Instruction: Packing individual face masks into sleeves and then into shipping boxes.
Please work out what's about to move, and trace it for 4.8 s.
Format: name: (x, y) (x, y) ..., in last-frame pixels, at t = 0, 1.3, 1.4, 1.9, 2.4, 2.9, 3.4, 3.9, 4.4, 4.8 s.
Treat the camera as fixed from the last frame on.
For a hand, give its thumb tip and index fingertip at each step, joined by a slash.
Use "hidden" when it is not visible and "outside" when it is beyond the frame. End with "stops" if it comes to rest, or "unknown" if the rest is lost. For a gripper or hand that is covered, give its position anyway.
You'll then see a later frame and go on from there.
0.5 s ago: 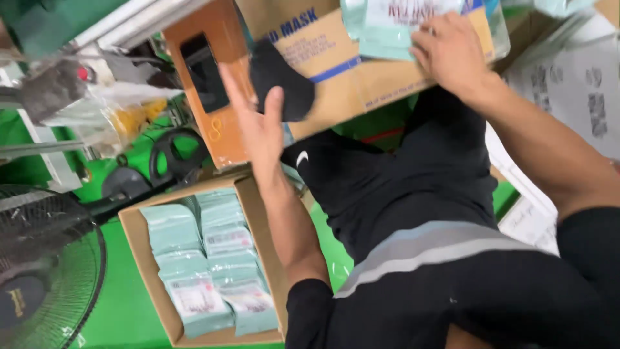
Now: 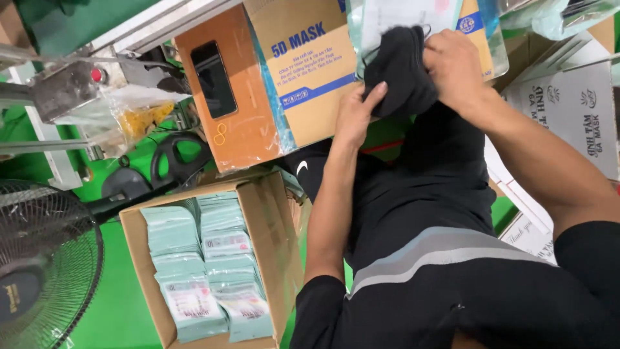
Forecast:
stack of black face masks: (402, 73) (389, 70) (395, 58) (402, 135) (396, 129) (391, 124) (276, 87) (271, 75) (276, 99) (276, 99)
mint-green plastic mask sleeve: (409, 17) (392, 30) (404, 28) (395, 113) (395, 112) (394, 111) (282, 77) (276, 77) (274, 92) (274, 92)
stack of black face masks: hidden hidden outside outside outside outside outside outside (304, 18) (327, 91)
left hand: (384, 87)/(387, 83) (366, 101)/(370, 98) (348, 97)/(361, 86) (391, 124)/(389, 111) (382, 122)/(377, 112) (355, 122)/(349, 111) (230, 43)/(193, 30) outside (335, 88)/(351, 43) (352, 115)/(315, 71)
right hand: (423, 69)/(427, 64) (386, 93)/(389, 74) (383, 96)/(387, 72) (407, 95)/(412, 62) (399, 103)/(396, 95) (421, 73)/(422, 74) (304, 105)/(294, 68) (299, 107)/(290, 85) (369, 79)/(369, 25) (368, 113)/(362, 44)

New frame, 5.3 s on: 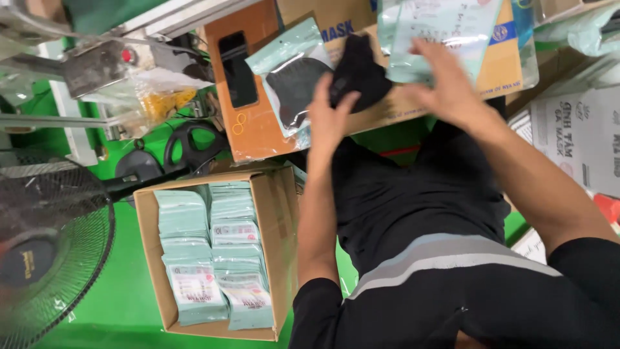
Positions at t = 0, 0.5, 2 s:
stack of black face masks: (359, 73) (438, 72) (459, 74)
mint-green plastic mask sleeve: (444, 31) (451, 18) (458, 67)
left hand: (356, 94)/(331, 73) (400, 89)/(381, 56) (399, 107)/(406, 98)
right hand: (405, 100)/(420, 45) (444, 78)/(447, 73) (419, 120)/(422, 97)

